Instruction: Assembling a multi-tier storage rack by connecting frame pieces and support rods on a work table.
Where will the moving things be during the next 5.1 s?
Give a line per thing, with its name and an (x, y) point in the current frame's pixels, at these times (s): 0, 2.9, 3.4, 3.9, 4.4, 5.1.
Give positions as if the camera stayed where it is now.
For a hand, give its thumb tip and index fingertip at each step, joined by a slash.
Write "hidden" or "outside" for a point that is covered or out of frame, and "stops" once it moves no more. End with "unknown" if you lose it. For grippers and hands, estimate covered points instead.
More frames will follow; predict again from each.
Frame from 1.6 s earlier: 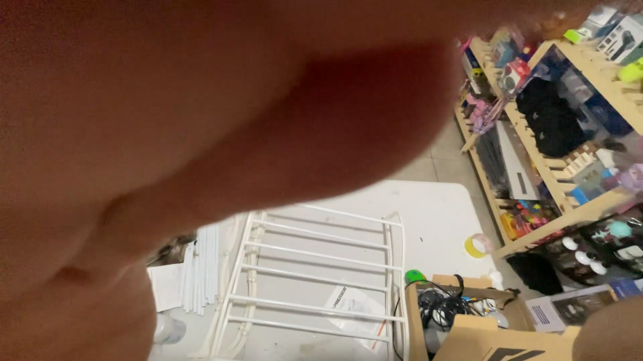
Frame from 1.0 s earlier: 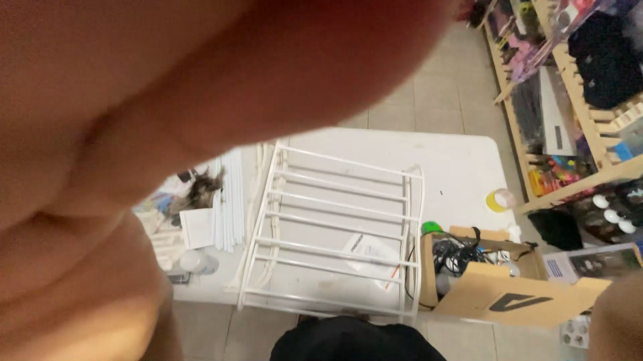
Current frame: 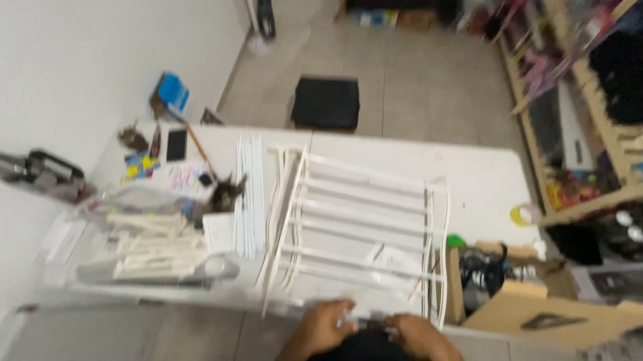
white wavy plastic side frame: (284, 231) hidden outside outside outside outside
white rack frame with support rods: (364, 241) hidden outside outside outside outside

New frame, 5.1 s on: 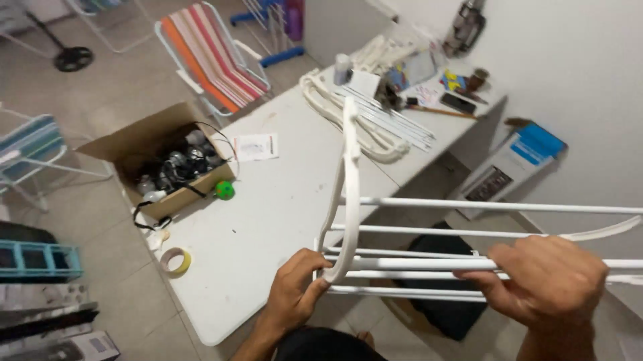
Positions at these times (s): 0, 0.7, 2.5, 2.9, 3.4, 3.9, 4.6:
white wavy plastic side frame: (340, 201) (329, 249) (321, 111) (330, 111) (340, 112) (330, 134) (317, 163)
white rack frame with support rods: (482, 251) (468, 233) (343, 104) (340, 109) (336, 114) (340, 103) (326, 140)
white support rod: (492, 265) (484, 206) hidden hidden (368, 110) hidden hidden
white support rod: (497, 207) (442, 194) hidden hidden hidden hidden hidden
left hand: (326, 279)/(331, 269) (382, 316)/(362, 298) unknown
right hand: (460, 273)/(495, 271) (450, 244)/(461, 230) (373, 96)/(358, 118) unknown

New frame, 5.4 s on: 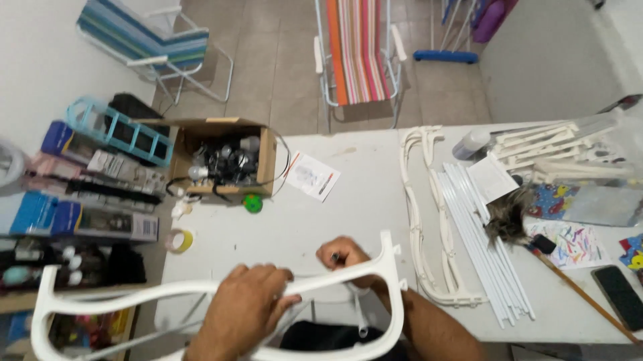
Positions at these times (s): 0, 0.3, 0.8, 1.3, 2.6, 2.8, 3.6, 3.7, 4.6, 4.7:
white wavy plastic side frame: (221, 316) (249, 283) (241, 268) (266, 287) (279, 297) (284, 302) (300, 287) (302, 286) (303, 301) (305, 301)
white rack frame with support rods: (281, 316) (279, 282) (265, 270) (261, 292) (245, 306) (244, 310) (245, 298) (244, 298) (268, 294) (269, 294)
white support rod: (359, 311) (362, 269) (362, 284) (362, 303) (366, 316) (364, 320) hidden hidden (315, 320) (316, 319)
white support rod: (335, 261) (345, 220) (310, 237) (324, 260) hidden hidden (328, 264) (332, 262) (352, 271) (353, 269)
left hand: (295, 295)/(283, 285) (225, 273)/(222, 263) (262, 302)/(257, 276) (282, 322)/(268, 317) (291, 338)/(275, 334) (291, 342)/(276, 336) (303, 325)/(286, 321) (306, 324)/(290, 320) (310, 350)/(290, 348) (311, 349)/(291, 348)
right hand: (324, 265)/(341, 266) (346, 218)/(339, 224) (339, 297)/(334, 283) (321, 310)/(301, 322) (277, 275)/(264, 263) (279, 271)/(270, 272) (295, 250)/(295, 263) (296, 250)/(295, 264) (294, 279)/(288, 286) (303, 282)/(295, 286)

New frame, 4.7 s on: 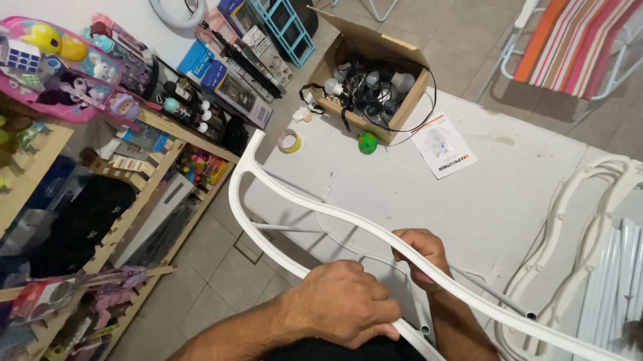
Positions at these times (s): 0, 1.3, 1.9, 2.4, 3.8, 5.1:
white wavy plastic side frame: (412, 284) (386, 259) (389, 266) (397, 265) (380, 247) (404, 246)
white rack frame with support rods: (377, 253) (346, 245) (338, 252) (356, 252) (354, 239) (344, 239)
white support rod: (416, 308) (450, 323) (449, 334) (472, 343) hidden (466, 296)
white support rod: (487, 290) hidden (416, 271) (436, 271) hidden (436, 235)
left hand: (399, 332)/(376, 313) (302, 270)/(300, 255) (301, 275)/(300, 258) (306, 274)/(287, 265) (289, 197)/(289, 187) (272, 233)/(286, 242)
right hand: (420, 265)/(399, 258) (419, 302)/(414, 306) (316, 284)/(312, 273) (328, 277)/(313, 279) (336, 203)/(314, 207) (342, 300)/(346, 273)

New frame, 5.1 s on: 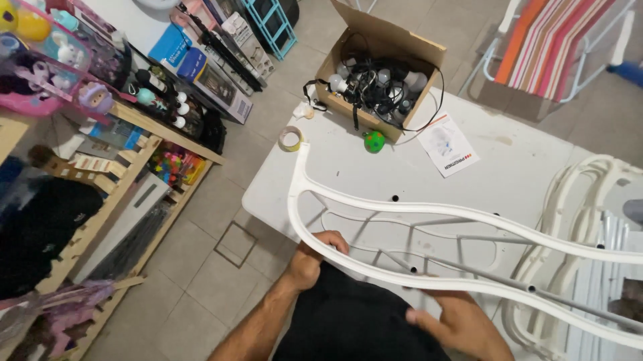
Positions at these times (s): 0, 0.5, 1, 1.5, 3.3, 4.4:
white wavy plastic side frame: (477, 251) (454, 275) (455, 271) (440, 258) outside (553, 255)
white rack frame with support rods: (412, 246) (368, 252) (319, 232) (340, 232) (396, 240) (400, 234)
white support rod: (568, 301) (468, 276) (402, 246) (388, 236) (549, 281) (523, 267)
white support rod: (522, 241) (446, 226) (376, 203) (363, 194) (505, 232) (514, 226)
left hand: (331, 243)/(343, 251) (328, 296)/(345, 299) (272, 285)/(306, 287) (265, 207)/(298, 213) (310, 221)/(315, 221) (327, 263)/(329, 248)
right hand: (409, 308)/(405, 280) (304, 300)/(329, 275) (301, 297)/(334, 298) (262, 272)/(294, 243) outside (553, 346)/(566, 356)

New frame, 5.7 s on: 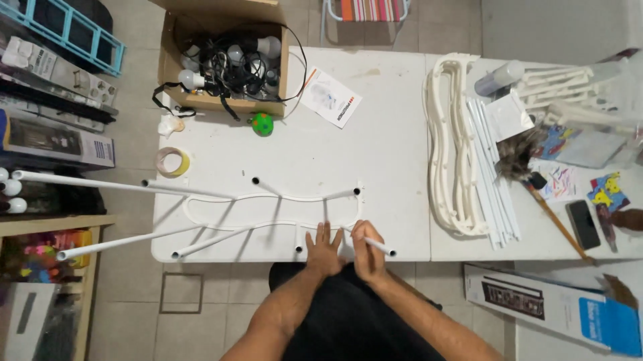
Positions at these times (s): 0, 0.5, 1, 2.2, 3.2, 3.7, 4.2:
white support rod: (370, 242) (374, 248) (375, 253) (351, 185) (354, 197) (362, 169) (411, 140)
white support rod: (340, 195) (340, 195) (340, 195) (338, 196) (343, 202) (347, 184) (392, 152)
left hand: (349, 257)/(342, 228) (358, 247)/(344, 222) (363, 242)/(347, 220) (336, 219)/(329, 199) (333, 213)/(326, 197) (333, 214)/(323, 198) (328, 221)/(312, 198)
right hand: (361, 225)/(357, 241) (353, 232)/(363, 250) (355, 251)/(373, 256) (329, 195)/(335, 197) (325, 209)/(351, 205) (329, 179)/(349, 191) (413, 163)/(426, 157)

